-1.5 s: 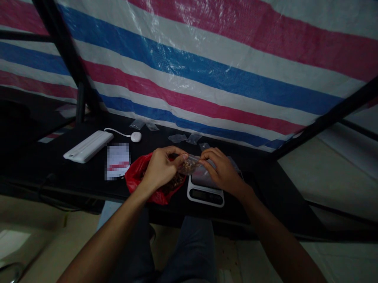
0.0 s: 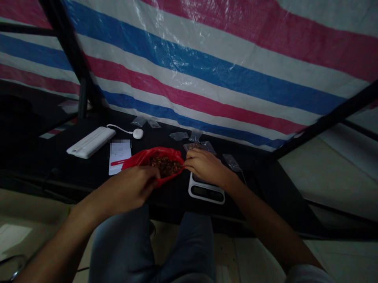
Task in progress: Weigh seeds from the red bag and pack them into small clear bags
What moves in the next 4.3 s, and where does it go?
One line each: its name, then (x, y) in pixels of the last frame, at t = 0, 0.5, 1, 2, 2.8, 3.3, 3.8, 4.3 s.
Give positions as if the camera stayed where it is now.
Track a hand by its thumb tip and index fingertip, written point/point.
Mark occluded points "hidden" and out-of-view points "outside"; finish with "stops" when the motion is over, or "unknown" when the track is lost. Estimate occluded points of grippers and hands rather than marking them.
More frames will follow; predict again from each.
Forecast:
red plastic bag of seeds: (155, 167) (155, 172) (155, 171) (162, 170) stops
tiny clear measuring cup: hidden hidden hidden (179, 162) (211, 166) stops
left hand: (155, 182)/(159, 186) (164, 179)/(169, 166) (164, 173)/(171, 165) (168, 169)/(175, 167) (169, 171)/(172, 166) (168, 170)/(173, 167) (168, 169)/(173, 167) (172, 165)/(178, 164)
right hand: (185, 167)/(184, 169) (171, 179)/(168, 172) (171, 172)/(169, 167) (182, 163)/(178, 165) (209, 163)/(207, 162) (214, 165)/(209, 166) (211, 168)/(208, 165) (209, 156)/(205, 158)

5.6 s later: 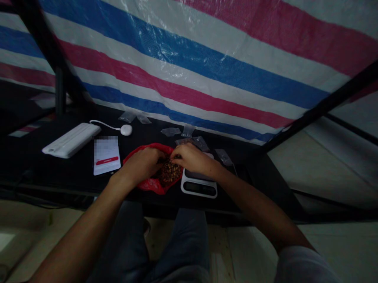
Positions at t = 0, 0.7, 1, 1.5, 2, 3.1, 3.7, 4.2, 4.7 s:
left hand: (161, 163)/(168, 163) (157, 179)/(162, 178) (158, 174)/(162, 177) (160, 167)/(165, 158) (159, 165)/(163, 160) (161, 162)/(166, 162) (164, 164)/(167, 161) (167, 163)/(168, 162) (166, 172)/(174, 166)
right hand: (173, 160)/(169, 162) (202, 160)/(199, 161) (201, 161)/(199, 160) (199, 150)/(192, 152) (167, 167)/(164, 163) (169, 164)/(167, 164) (197, 155)/(196, 157) (202, 161)/(199, 161) (204, 161)/(199, 160)

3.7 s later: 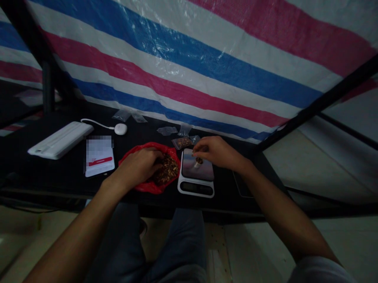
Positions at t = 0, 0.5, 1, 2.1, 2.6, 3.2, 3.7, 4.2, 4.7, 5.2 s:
small clear zip bag: hidden hidden hidden hidden hidden hidden (219, 153) (220, 153) (193, 146) (168, 168)
left hand: (160, 164)/(163, 161) (163, 163)/(165, 162) (162, 172)/(170, 166) (189, 157)/(195, 157) (202, 159)/(208, 155) (192, 153)/(198, 149) (199, 156)/(208, 149) (193, 147)/(197, 143) (192, 163)/(194, 130) (167, 172)/(175, 156)
right hand: (194, 155)/(193, 156) (199, 161)/(196, 161) (201, 161)/(196, 159) (209, 146)/(206, 147) (207, 148)/(204, 150) (213, 146)/(209, 147) (220, 150)/(221, 146) (219, 156)/(223, 150) (194, 155)/(195, 140) (207, 153)/(205, 147)

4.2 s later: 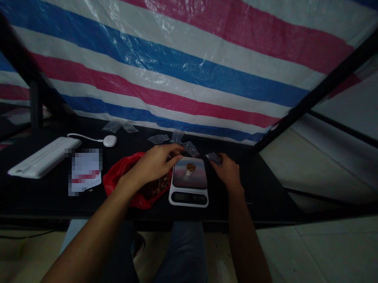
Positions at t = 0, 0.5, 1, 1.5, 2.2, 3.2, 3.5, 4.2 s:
small clear zip bag: (214, 158) (180, 155) (157, 179) (157, 179) (170, 168) (165, 165) (159, 142) (167, 138)
tiny clear measuring cup: (190, 169) (190, 169) (190, 169) (191, 170) (183, 166) (180, 155) (193, 163) hidden
left hand: (181, 155)/(186, 150) (178, 173)/(180, 138) (156, 184)/(165, 165) (152, 186)/(163, 175) (178, 176)/(178, 159) (173, 174)/(174, 149) (167, 145)/(166, 131) (166, 140)/(167, 132)
right hand: (212, 161)/(216, 155) (181, 164)/(181, 148) (197, 160)/(195, 154) (192, 174)/(191, 163) (184, 172)/(182, 162) (183, 161)/(172, 151) (194, 168)/(188, 158) (166, 170)/(169, 169)

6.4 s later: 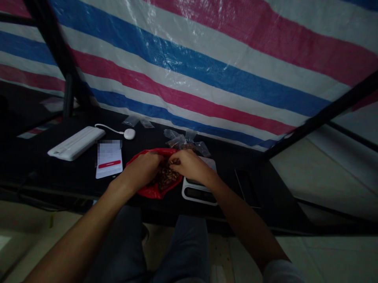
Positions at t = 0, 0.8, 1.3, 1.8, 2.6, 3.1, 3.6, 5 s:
left hand: (158, 164)/(162, 169) (161, 168)/(164, 165) (160, 172)/(165, 169) unknown
right hand: (172, 166)/(168, 168) (211, 164)/(204, 166) (210, 161)/(207, 162) (222, 173)/(217, 173) (209, 173)/(204, 170) (217, 158)/(212, 158) (216, 160)/(212, 161) (221, 160)/(217, 156)

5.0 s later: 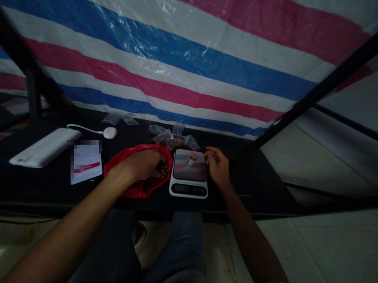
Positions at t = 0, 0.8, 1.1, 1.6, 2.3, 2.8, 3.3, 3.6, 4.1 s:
left hand: (157, 173)/(164, 166) (164, 162)/(171, 164) (189, 156)/(196, 159) (191, 158)/(198, 161) (196, 156)/(206, 155) (195, 148)/(202, 150) (166, 153)/(169, 154) (165, 155)/(169, 156) (193, 152)/(196, 156)
right hand: (209, 152)/(205, 149) (207, 155)/(202, 155) (207, 155)/(202, 154) (207, 156)/(202, 155) (203, 156)/(200, 153) (205, 156)/(202, 154) (196, 154)/(192, 152) (201, 147)/(197, 146) (195, 151)/(194, 151)

